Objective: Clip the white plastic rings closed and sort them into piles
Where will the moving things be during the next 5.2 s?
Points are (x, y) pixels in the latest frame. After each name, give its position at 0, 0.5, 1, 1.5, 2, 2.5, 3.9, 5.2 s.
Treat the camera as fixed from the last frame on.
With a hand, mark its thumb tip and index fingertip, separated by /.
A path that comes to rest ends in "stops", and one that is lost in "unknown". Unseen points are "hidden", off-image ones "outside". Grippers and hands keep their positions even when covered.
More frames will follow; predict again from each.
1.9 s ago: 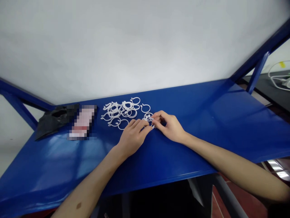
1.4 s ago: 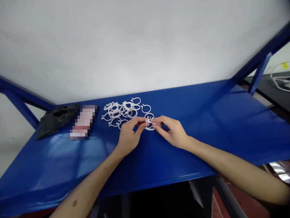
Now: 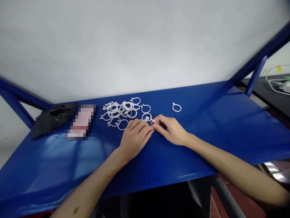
white plastic ring: (150, 124) (152, 125) (151, 129) (158, 122) (173, 105) stops
white plastic ring: hidden hidden hidden hidden hidden hidden (147, 122) (141, 120)
left hand: (152, 129)/(152, 131) (146, 122)/(145, 121) (146, 124)/(146, 128) (148, 125)/(150, 118) (147, 125)/(146, 127) (153, 131)/(152, 131) (147, 125)/(148, 120) (147, 126)/(149, 133)
right hand: (153, 126)/(154, 126) (156, 125)/(153, 120) (156, 129)/(151, 129) (159, 118)/(157, 119) (174, 101)/(174, 98) (152, 126)/(152, 122) (158, 125)/(154, 126) (156, 131)/(152, 132)

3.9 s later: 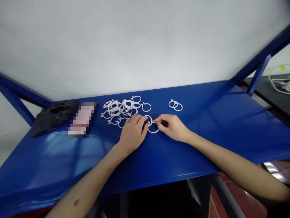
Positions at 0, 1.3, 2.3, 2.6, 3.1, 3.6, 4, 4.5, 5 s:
white plastic ring: (153, 127) (152, 128) (172, 101) stops
white plastic ring: (147, 121) (141, 118) (147, 119) (151, 123) (155, 122) (153, 128) (157, 124) (172, 105) (170, 106)
white plastic ring: (146, 107) (146, 107) (146, 107) (146, 107) (146, 107) (146, 107) (146, 107) (148, 116) (151, 119)
left hand: (147, 124)/(148, 119) (147, 125)/(150, 131) (142, 123)/(146, 124) (142, 123)/(147, 124) (145, 122)/(146, 114) (146, 124)/(149, 128) (152, 125)/(151, 124) (148, 123)/(151, 118) (152, 126)/(155, 126)
right hand: (158, 124)/(154, 125) (156, 130)/(152, 131) (176, 98)/(176, 100) (167, 104)/(166, 102) (158, 118)/(156, 116) (156, 126)/(157, 129) (159, 120)/(157, 121) (175, 100)/(174, 99) (155, 121)/(154, 117)

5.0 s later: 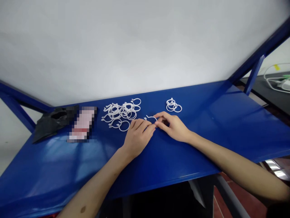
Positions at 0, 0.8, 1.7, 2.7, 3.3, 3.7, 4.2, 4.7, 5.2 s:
white plastic ring: (151, 122) (152, 129) (178, 101) stops
white plastic ring: hidden hidden hidden (150, 124) (157, 122) (154, 126) (152, 130) (179, 104) (178, 109)
left hand: (153, 128)/(155, 127) (149, 126)/(149, 132) (138, 121)/(135, 116) (150, 128)/(151, 129) (148, 126)/(147, 123) (149, 125)/(150, 127) (147, 125)/(150, 131) (145, 125)/(144, 123) (141, 122)/(143, 121)
right hand: (156, 123)/(154, 119) (157, 129)/(153, 128) (181, 100)/(180, 100) (155, 127)/(152, 121) (161, 119)/(157, 117) (157, 124)/(154, 121) (156, 132)/(151, 131) (178, 100)/(176, 100) (179, 104)/(178, 101)

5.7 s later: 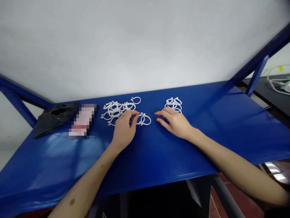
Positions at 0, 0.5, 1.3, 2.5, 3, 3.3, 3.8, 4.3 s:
white plastic ring: (146, 120) (153, 122) (154, 123) (156, 119) (177, 110) stops
white plastic ring: (140, 119) (143, 122) hidden hidden (141, 125) (146, 124) (151, 127) (152, 128)
left hand: (137, 116)/(139, 114) (140, 118)/(143, 117) (146, 121)/(147, 119) (150, 125)/(151, 120) (140, 122)/(141, 121) (141, 121)/(141, 123) (148, 124)/(149, 125) (149, 127)/(150, 130)
right hand: (159, 119)/(155, 114) (154, 126)/(155, 126) (156, 120)/(154, 121) (158, 119)/(156, 120) (180, 104)/(183, 107) (171, 105)/(170, 105) (155, 126)/(153, 125) (156, 128)/(151, 128)

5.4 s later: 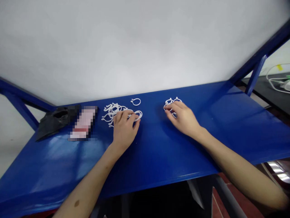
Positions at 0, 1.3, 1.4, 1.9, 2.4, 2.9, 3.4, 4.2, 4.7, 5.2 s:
white plastic ring: (137, 115) (154, 122) (152, 126) (153, 129) (177, 107) hidden hidden hidden hidden hidden
white plastic ring: (135, 117) (141, 120) (141, 120) (141, 120) (140, 119) (151, 122) (150, 127) (174, 104) hidden hidden
white plastic ring: (136, 102) (136, 102) (136, 102) (136, 102) (136, 102) (136, 102) (136, 102) (136, 102) (137, 102) (153, 119)
left hand: (138, 119)/(138, 118) (145, 125)/(148, 120) (147, 123)/(148, 124) (149, 127)/(149, 129) (141, 124)/(141, 124) (152, 130)/(153, 130) (147, 122)/(147, 126) (147, 123)/(146, 120) (142, 107)/(140, 104) (153, 127)/(154, 127)
right hand: (166, 111)/(164, 110) (157, 119)/(155, 118) (155, 124)/(153, 123) (156, 127)/(151, 128) (175, 104)/(174, 101) (155, 125)/(152, 119) (155, 127)/(151, 123) (173, 100)/(170, 99) (176, 98)/(173, 97) (156, 121)/(153, 118)

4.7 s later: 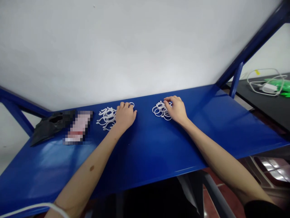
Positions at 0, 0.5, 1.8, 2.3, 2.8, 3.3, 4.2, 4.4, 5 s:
white plastic ring: (130, 105) (143, 121) (154, 110) stops
white plastic ring: hidden hidden (124, 122) (126, 124) (140, 124) (142, 127) (147, 132) (145, 130) (143, 132)
left hand: (135, 110)/(134, 107) (144, 128)/(145, 129) (131, 124)/(128, 121) (128, 124)/(127, 127) (143, 132)/(143, 133) (138, 126)/(138, 126) (144, 129)/(142, 139) (141, 127)/(142, 131) (139, 129)/(144, 129)
right hand: (165, 101)/(164, 101) (146, 123)/(144, 120) (158, 109)/(156, 108) (163, 103)/(163, 100) (144, 127)/(143, 122) (146, 126)/(142, 123) (145, 129)/(141, 132) (145, 128)/(142, 127) (145, 133)/(140, 133)

